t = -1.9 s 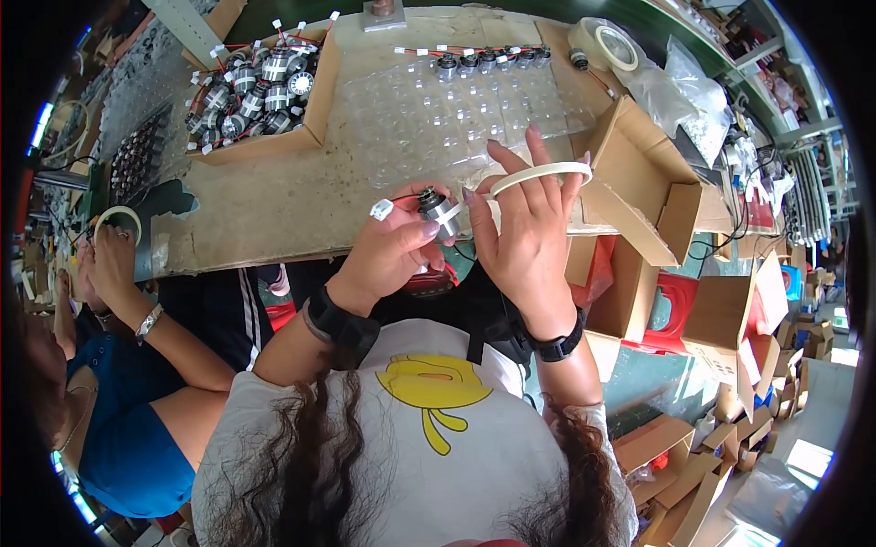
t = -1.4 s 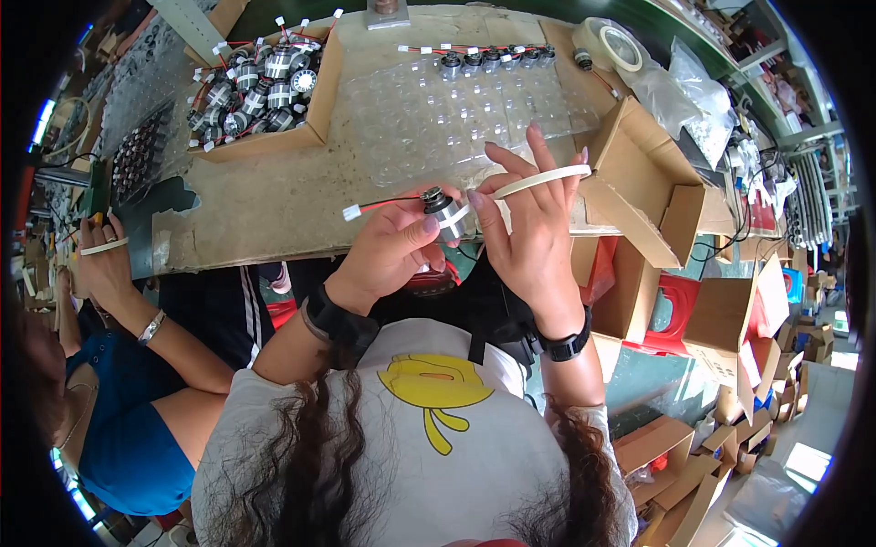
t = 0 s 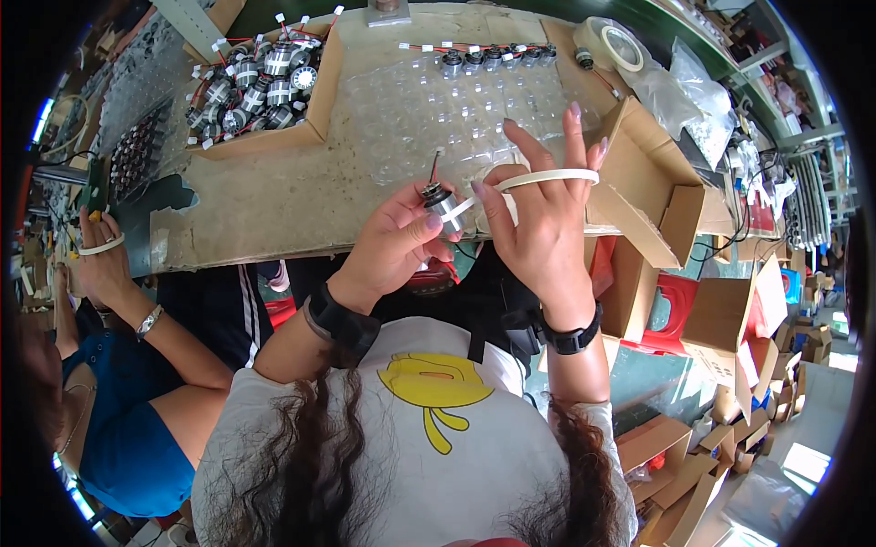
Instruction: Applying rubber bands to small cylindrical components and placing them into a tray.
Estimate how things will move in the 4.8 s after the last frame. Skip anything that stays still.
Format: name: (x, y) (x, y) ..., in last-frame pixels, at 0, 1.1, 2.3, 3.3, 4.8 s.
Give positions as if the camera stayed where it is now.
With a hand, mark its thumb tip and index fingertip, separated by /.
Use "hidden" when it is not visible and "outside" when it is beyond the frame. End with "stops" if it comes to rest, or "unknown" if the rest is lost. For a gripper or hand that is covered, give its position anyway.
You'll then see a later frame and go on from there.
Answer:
thin white tape roll: (546, 179) (542, 196) (532, 200) (532, 196) (528, 193)
right hand: (489, 186)/(500, 183) (481, 192)/(493, 192) (471, 191)/(481, 182) stops

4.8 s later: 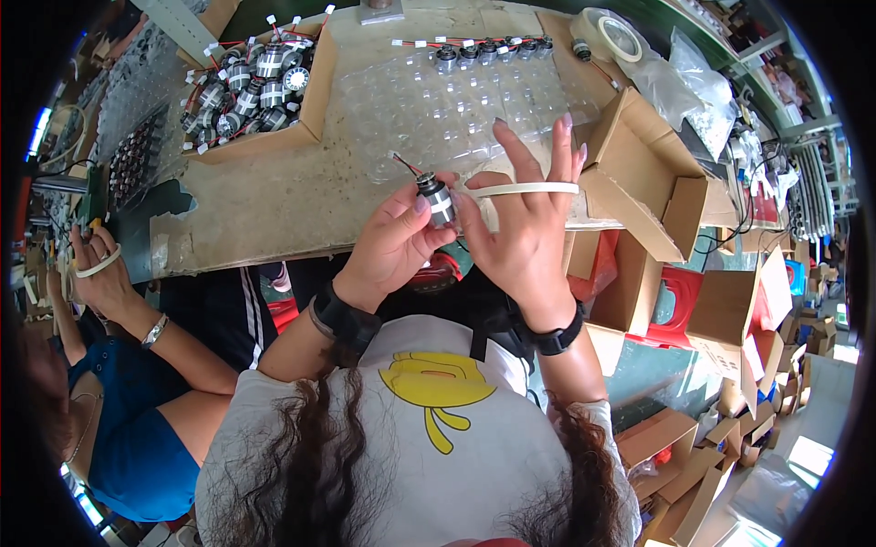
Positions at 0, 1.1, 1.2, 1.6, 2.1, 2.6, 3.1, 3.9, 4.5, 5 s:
thin white tape roll: (526, 189) (518, 195) (517, 195) (511, 195) (517, 196) (547, 176) (563, 212) (578, 236) (562, 230) (554, 230)
small cylindrical motor with wire lead: (437, 201) (429, 201) (429, 201) (432, 207) (435, 209) (434, 227) (280, 86) hidden hidden hidden
small cylindrical motor with wire lead: (445, 59) (445, 59) (445, 59) (445, 59) (445, 59) (445, 59) (445, 59) (453, 51) (439, 48) (364, 83)
left hand: (426, 202)/(447, 177) (421, 218)/(433, 175) (421, 218)/(434, 176) (428, 225)/(434, 179) (434, 229)/(439, 184) (438, 234)/(441, 188) (287, 91)/(267, 72) (457, 62)/(437, 52) (416, 38)/(417, 42) (329, 88)/(353, 80)
right hand: (469, 195)/(476, 185) (472, 209)/(469, 195) (472, 210)/(470, 196) (471, 214)/(463, 203) (475, 220)/(464, 216) (496, 177)/(496, 172) (512, 205)/(512, 206) (529, 232)/(529, 230) (519, 234)/(520, 231) (506, 232)/(509, 230)

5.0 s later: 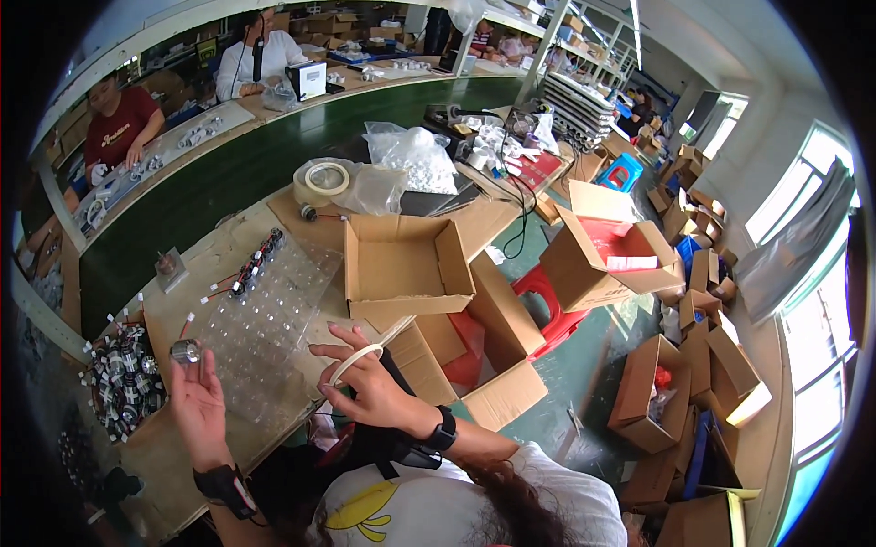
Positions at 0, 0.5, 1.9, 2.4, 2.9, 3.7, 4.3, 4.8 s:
thin white tape roll: (355, 364) (352, 341) hidden (316, 357) (322, 364) (319, 351) stops
small cylindrical motor with wire lead: (186, 351) (279, 374) (255, 394) (270, 382) stops
left hand: (172, 361)/(182, 346) (262, 379)/(268, 352) (262, 397)/(268, 362) (285, 394)/(275, 367) (286, 386)/(258, 365) (279, 392)/(270, 363) stops
right hand: (327, 389)/(328, 387) (326, 370)/(321, 365) unknown

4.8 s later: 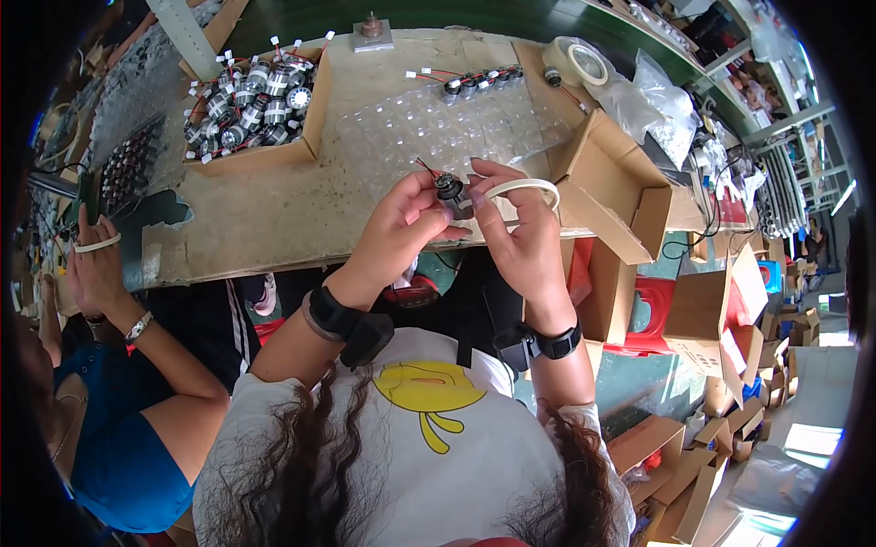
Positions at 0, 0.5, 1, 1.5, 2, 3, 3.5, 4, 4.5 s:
thin white tape roll: (520, 197) (517, 199) (515, 200) (518, 203) (514, 199) (529, 192) (512, 181) (527, 180) (500, 177)
small cylindrical motor with wire lead: (453, 194) (445, 196) (446, 199) (449, 198) (447, 201) (451, 201) (447, 201) (446, 206) (425, 205)
right hand: (482, 200)/(478, 188) (479, 203)/(474, 190) (477, 208)/(476, 193) (478, 218)/(475, 204) (475, 217)/(472, 201) (484, 192)/(481, 180) (469, 205)/(470, 196) (474, 185)/(474, 182) (455, 201)/(453, 183)

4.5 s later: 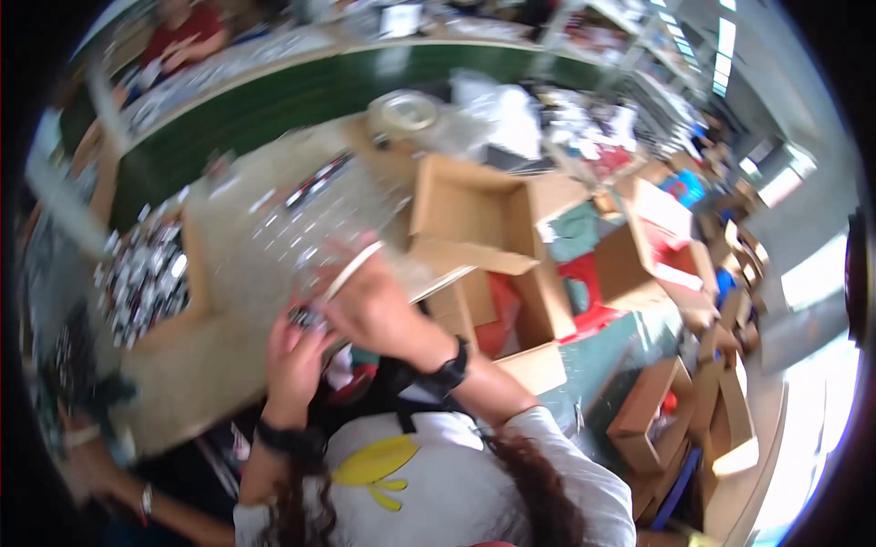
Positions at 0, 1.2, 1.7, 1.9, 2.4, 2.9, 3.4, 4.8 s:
thin white tape roll: (352, 269) (363, 245) (356, 256) (358, 264) (358, 263) (354, 260) (353, 272) (367, 280)
small cylindrical motor with wire lead: (307, 319) (323, 307) (319, 313) (314, 310) (313, 309) (311, 306) (305, 310) (305, 315)
right hand: (324, 308)/(315, 294) (339, 280)/(326, 271) (332, 285)/(323, 281) (331, 290)/(322, 286) (326, 296)/(316, 287) (328, 294)/(320, 287) (322, 299)/(312, 293) (332, 307)/(324, 303)

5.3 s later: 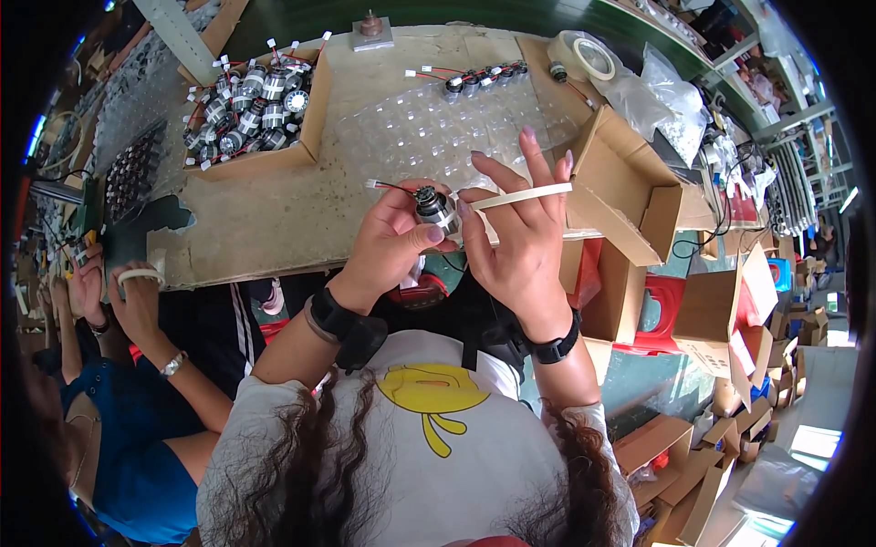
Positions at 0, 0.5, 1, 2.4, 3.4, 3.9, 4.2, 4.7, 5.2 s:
thin white tape roll: (521, 196) (518, 194) (519, 196) (513, 189) (526, 202) (511, 204) (509, 199) (511, 210) (517, 218)
left hand: (435, 228)/(437, 185) (437, 216)/(443, 181) (436, 220)/(446, 185) (417, 212)/(427, 171) (421, 217)/(424, 176) (423, 226)/(428, 180) stops
right hand: (475, 207)/(469, 200) (473, 206)/(471, 196) (471, 201)/(472, 194) (473, 199)/(466, 185) (480, 203)/(474, 192) (455, 203)/(456, 195) (462, 208)/(463, 194) (460, 208)/(456, 194) (466, 222)/(461, 213)

